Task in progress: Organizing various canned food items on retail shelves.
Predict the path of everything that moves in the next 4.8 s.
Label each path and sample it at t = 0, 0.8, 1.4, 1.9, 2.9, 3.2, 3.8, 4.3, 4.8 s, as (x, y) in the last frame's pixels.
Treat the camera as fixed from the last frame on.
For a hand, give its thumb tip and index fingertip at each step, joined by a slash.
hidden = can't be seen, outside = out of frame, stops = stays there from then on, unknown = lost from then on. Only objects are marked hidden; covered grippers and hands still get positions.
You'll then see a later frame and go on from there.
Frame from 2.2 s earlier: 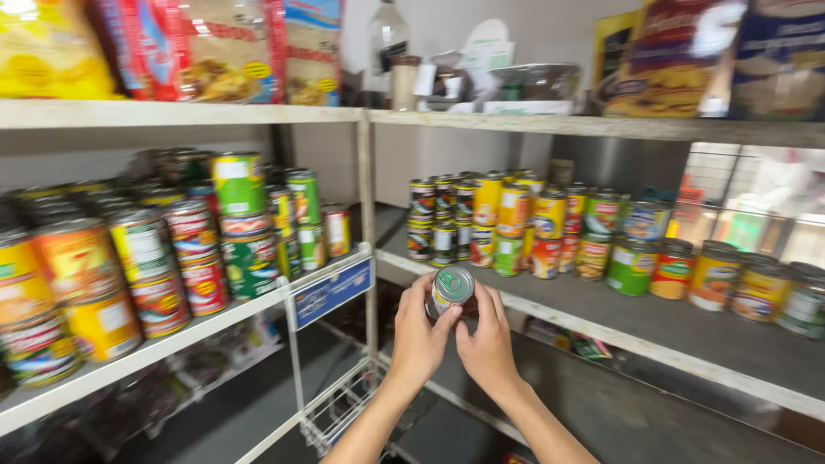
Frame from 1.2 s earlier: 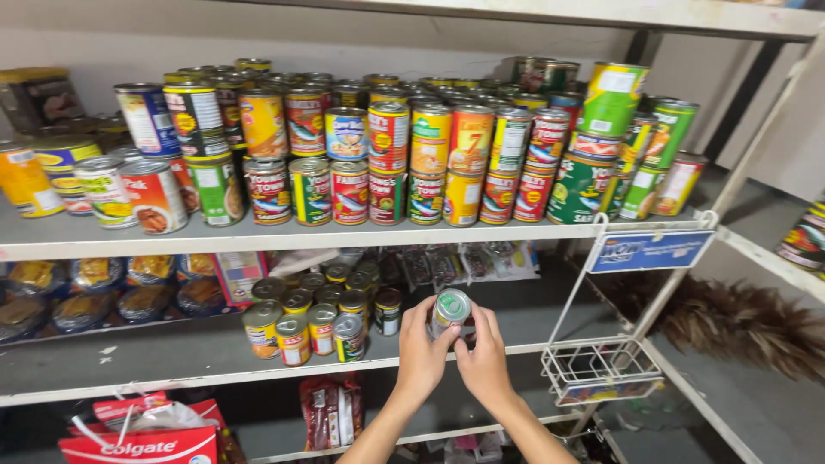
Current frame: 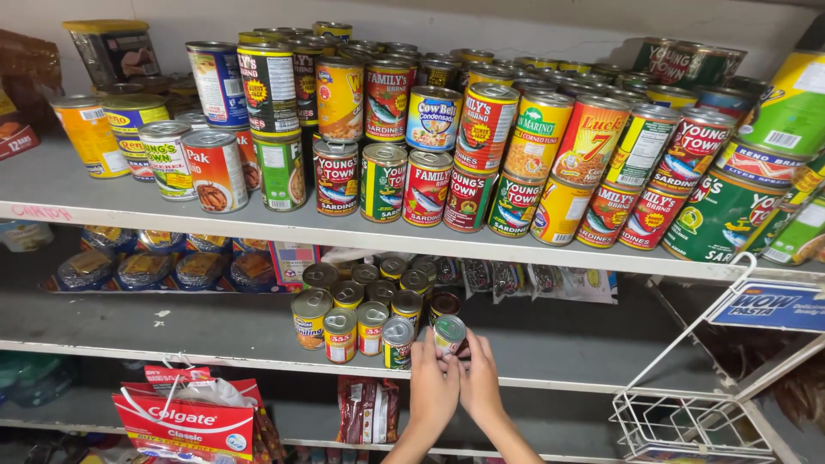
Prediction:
left hand: (452, 359)/(428, 328) (449, 350)/(443, 338) (574, 371)/(570, 353) outside outside outside outside outside outside
right hand: (452, 357)/(460, 326) (454, 358)/(449, 335) (573, 376)/(572, 353) outside outside outside outside outside outside

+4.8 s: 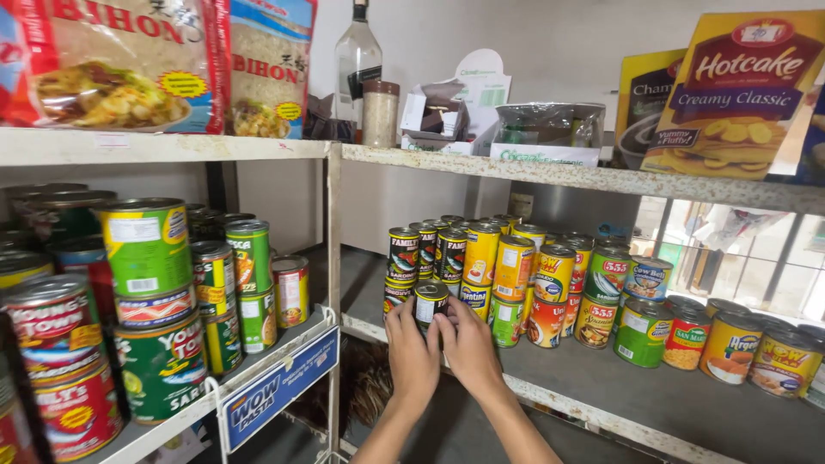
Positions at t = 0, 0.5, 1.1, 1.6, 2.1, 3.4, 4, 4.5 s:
small black sardine can with yellow rim: (431, 305) (402, 362) outside outside outside outside outside outside
left hand: (435, 321)/(409, 295) (404, 381)/(377, 350) outside outside outside outside outside outside
right hand: (438, 316)/(446, 297) (422, 385)/(424, 350) outside outside outside outside outside outside

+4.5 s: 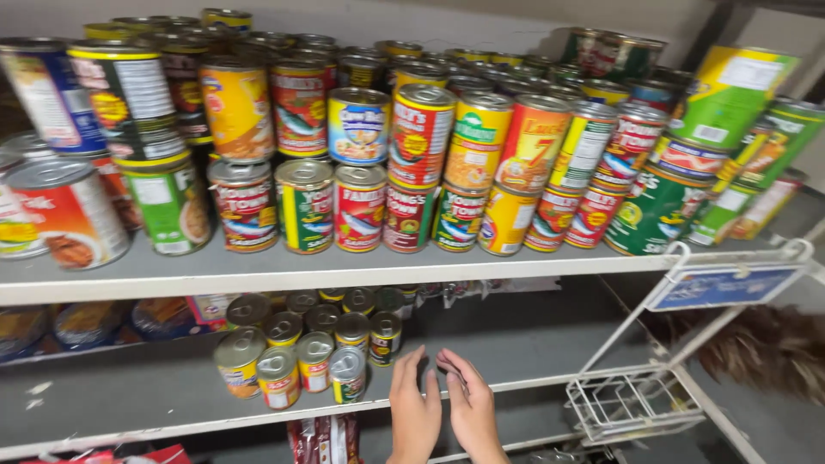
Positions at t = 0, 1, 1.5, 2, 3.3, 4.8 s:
left hand: (430, 373)/(421, 347) outside outside outside outside outside
right hand: (450, 374)/(445, 352) outside outside outside outside outside

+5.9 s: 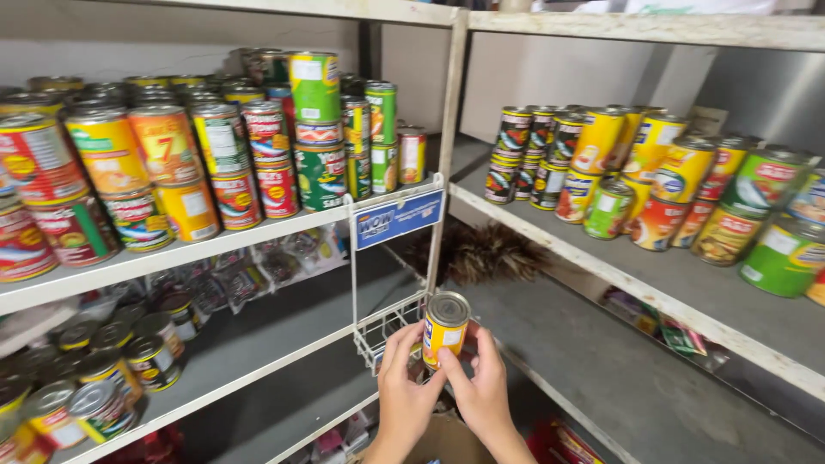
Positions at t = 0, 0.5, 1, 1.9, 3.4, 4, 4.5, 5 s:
small yellow-orange can with white sticker: (445, 331) (306, 353) (189, 379) (142, 376) (156, 385) stops
left hand: (448, 363)/(425, 320) (321, 387)/(292, 348) (201, 410)/(166, 380) (162, 415)/(118, 393) (236, 407)/(215, 378) (417, 364)/(412, 336) (552, 329)/(545, 293) (592, 251)/(583, 219)
right hand: (443, 351)/(456, 323) (312, 374)/(325, 341) (191, 404)/(212, 367) (143, 400)/(161, 366) (231, 372)/(233, 349) (442, 354)/(450, 334) (581, 344)/(592, 323) (611, 259)/(625, 242)

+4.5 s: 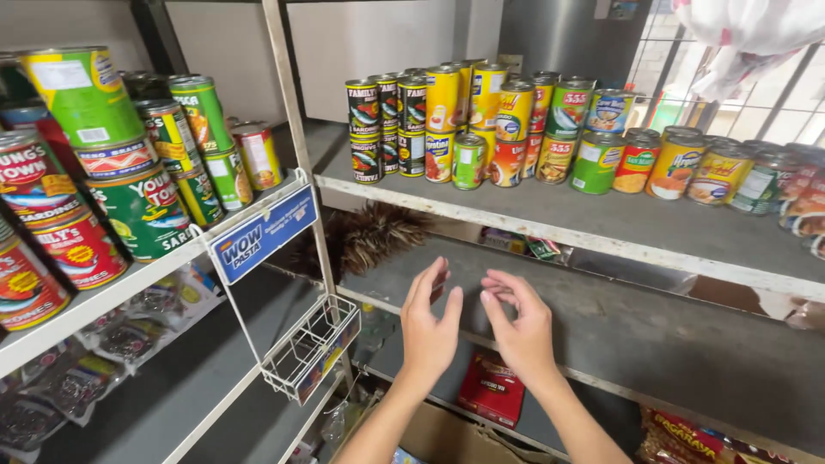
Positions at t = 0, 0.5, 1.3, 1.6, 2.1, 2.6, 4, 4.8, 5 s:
small light green pull-tab can: (468, 161) (468, 161) (472, 149) (472, 148) (475, 144) (479, 143) (174, 316) outside outside
left hand: (457, 291)/(441, 259) (470, 203)/(453, 175) (462, 148)/(443, 129) (462, 150)/(446, 134) (473, 153)/(453, 137) (479, 156)/(459, 131) (184, 330)/(129, 306) outside outside
right hand: (486, 295)/(489, 271) (488, 207)/(494, 187) (481, 150)/(494, 141) (478, 151)/(493, 140) (472, 152)/(485, 128) (479, 153)/(491, 132) (188, 335)/(199, 290) outside/(64, 448) outside/(61, 460)

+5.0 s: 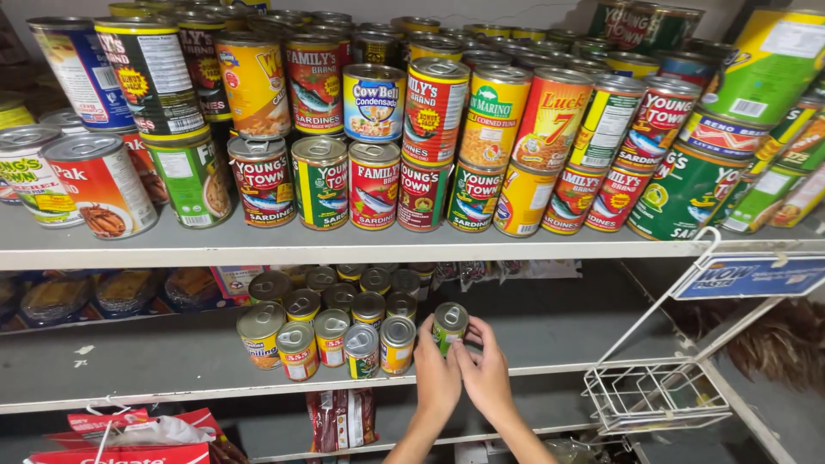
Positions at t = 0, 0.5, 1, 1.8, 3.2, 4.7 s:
left hand: (453, 342)/(432, 315) (448, 334)/(428, 309) (460, 354)/(435, 323) outside/(746, 438) outside outside
right hand: (456, 342)/(465, 318) (451, 334)/(459, 312) (466, 357)/(477, 324) outside outside outside

